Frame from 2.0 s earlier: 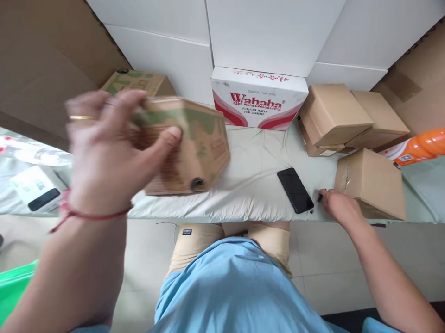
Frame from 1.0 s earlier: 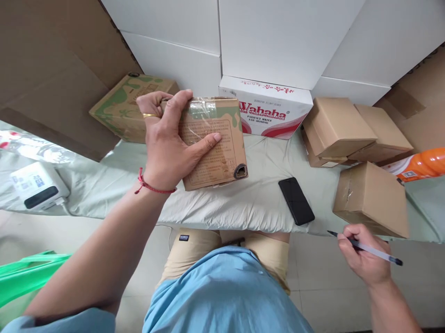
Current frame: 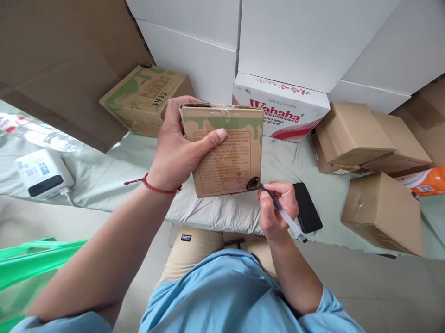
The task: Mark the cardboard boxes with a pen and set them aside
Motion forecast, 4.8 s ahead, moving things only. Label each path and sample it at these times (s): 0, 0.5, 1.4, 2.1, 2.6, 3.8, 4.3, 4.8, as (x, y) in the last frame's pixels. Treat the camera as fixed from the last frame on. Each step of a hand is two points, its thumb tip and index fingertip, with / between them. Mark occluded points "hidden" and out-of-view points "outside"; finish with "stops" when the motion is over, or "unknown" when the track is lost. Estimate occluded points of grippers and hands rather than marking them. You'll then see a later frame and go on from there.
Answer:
green-printed coconut cardboard box: (224, 151) (224, 151) (224, 150) (202, 169) (207, 169) (228, 172) (225, 167) (246, 155)
pen: (284, 214) (276, 215) (275, 214) (327, 229) (331, 214) stops
left hand: (222, 131)/(204, 103) (223, 132)/(204, 106) (223, 134)/(204, 103) (199, 186)/(178, 140) (184, 206)/(178, 180) (190, 209)/(188, 175) (201, 197)/(195, 162) (228, 204)/(223, 173)
right hand: (263, 194)/(263, 190) (258, 193)/(258, 189) (258, 192)/(258, 188) (324, 222)/(319, 217) (343, 220)/(333, 203) (287, 208)/(260, 185) (291, 209)/(259, 178) (304, 205)/(284, 169)

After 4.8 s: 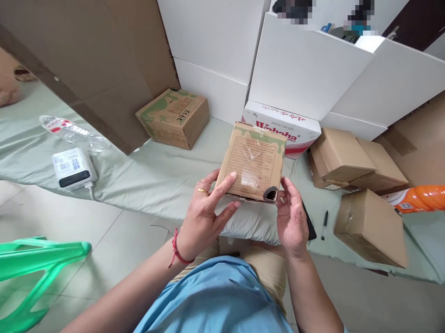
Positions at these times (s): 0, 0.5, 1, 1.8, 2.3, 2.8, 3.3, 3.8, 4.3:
green-printed coconut cardboard box: (253, 163) (254, 155) (254, 154) (255, 156) (251, 158) (231, 158) (213, 149) (190, 147) (277, 205)
black smartphone: (309, 224) (299, 215) (298, 216) (314, 211) (289, 208) (294, 224) (282, 223) hidden hidden
left hand: (236, 202)/(236, 175) (243, 193)/(240, 171) (243, 192)/(242, 169) (246, 191)/(243, 169) (247, 191)/(242, 170) (217, 189)/(205, 163) (192, 172)/(175, 155) (179, 170)/(190, 170) (245, 202)/(247, 199)
right hand: (298, 205)/(283, 177) (298, 224)/(313, 212) (296, 228)/(311, 217) (295, 228)/(324, 209) (269, 228)/(312, 199) (287, 233)/(305, 218) (280, 227)/(288, 213) (236, 145)/(231, 148) (315, 227)/(301, 215)

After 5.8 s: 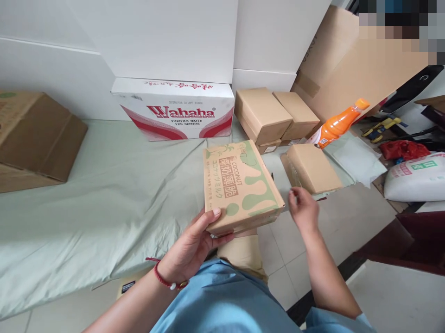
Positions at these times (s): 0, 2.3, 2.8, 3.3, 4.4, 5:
green-printed coconut cardboard box: (240, 187) (282, 182) stops
green-printed coconut cardboard box numbered 2422: (35, 139) (35, 139) (79, 149) (112, 156) (171, 197) (159, 200)
pen: hidden (194, 199) (163, 200) (161, 162) (208, 183) (212, 185)
left hand: (222, 209)/(227, 205) outside unknown
right hand: (292, 193)/(294, 187) (204, 208)/(216, 206) (174, 215)/(185, 213) (148, 162)/(159, 163) (200, 183)/(203, 179) (202, 190)/(207, 187)

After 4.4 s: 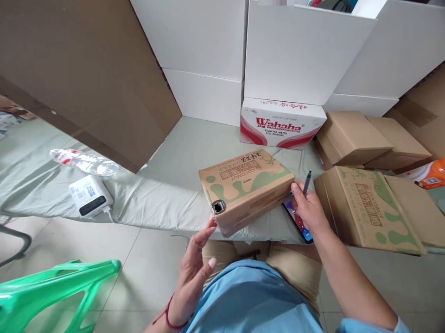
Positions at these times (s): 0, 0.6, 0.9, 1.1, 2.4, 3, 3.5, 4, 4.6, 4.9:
green-printed coconut cardboard box numbered 2422: (247, 188) (244, 188) (239, 189) (224, 191) (244, 207) (255, 202) (246, 203) (234, 214) (242, 205) (234, 211)
pen: (306, 186) (311, 188) (319, 201) (315, 220) (323, 230) (334, 217) (330, 223) (340, 259) (333, 218) (293, 243)
left hand: (210, 255)/(213, 230) (233, 246)/(219, 213) (206, 212)/(191, 190) (191, 204)/(181, 191) (188, 225)/(197, 222) (211, 259)/(212, 226) (195, 229)/(194, 212) unknown
right hand: (293, 184)/(284, 181) (294, 190)/(289, 189) (297, 199)/(284, 192) (291, 212)/(278, 196) (302, 222)/(293, 212) (310, 210)/(303, 198) (311, 211)/(299, 199) (294, 234)/(280, 216) (297, 211)/(283, 191) (288, 222)/(274, 200)

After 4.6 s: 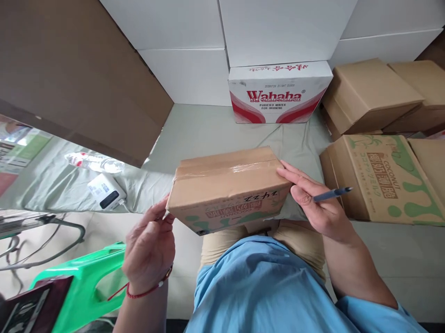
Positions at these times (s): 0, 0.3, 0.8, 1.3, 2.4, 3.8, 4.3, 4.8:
green-printed coconut cardboard box numbered 2422: (229, 190) (224, 196) (243, 194) (250, 190) (246, 192) stops
pen: (330, 195) (286, 223) (332, 216) (271, 140) (233, 148) (241, 141) (232, 149) (236, 144)
left hand: (157, 218)/(167, 201) (180, 211)/(172, 196) (214, 158)/(217, 137) (264, 211)/(271, 195) (266, 202)/(271, 188) stops
right hand: (289, 190)/(275, 171) (281, 203)/(265, 181) (311, 211)/(307, 199) (288, 154)/(281, 136) (215, 152)/(219, 155) (223, 143)/(227, 149) (215, 150)/(216, 155) (220, 146)/(221, 150)

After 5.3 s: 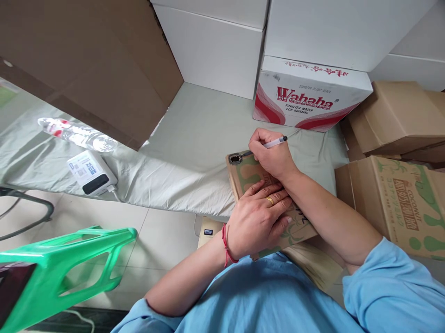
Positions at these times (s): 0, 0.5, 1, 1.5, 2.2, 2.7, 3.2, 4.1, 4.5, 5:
green-printed coconut cardboard box numbered 2422: (268, 202) (268, 201) (269, 200) (268, 199) (272, 197) (272, 195) (274, 193) (262, 185) (286, 186) (276, 193)
pen: (268, 145) (268, 148) (264, 153) (279, 143) (341, 182) (328, 168) (328, 168) (328, 168) (328, 168) hidden
black smartphone: (326, 213) (326, 213) (326, 213) (326, 213) (326, 213) (327, 213) (316, 208) (362, 217) (262, 192) hidden
left hand: (292, 217)/(297, 202) (291, 217)/(297, 201) (290, 217)/(296, 202) (291, 215)/(297, 200) (287, 212)/(290, 202) (278, 260)/(286, 233) (274, 244)/(290, 241) (274, 242)/(285, 240) (266, 244)/(278, 229) (278, 244)/(291, 239)
right hand: (249, 143)/(255, 151) (250, 146)/(256, 154) (246, 152)/(248, 159) (260, 135)/(262, 144) (340, 180)/(326, 169) (320, 187)/(324, 172) (306, 219)/(323, 205) (303, 222)/(338, 195) (238, 207)/(267, 176) unknown

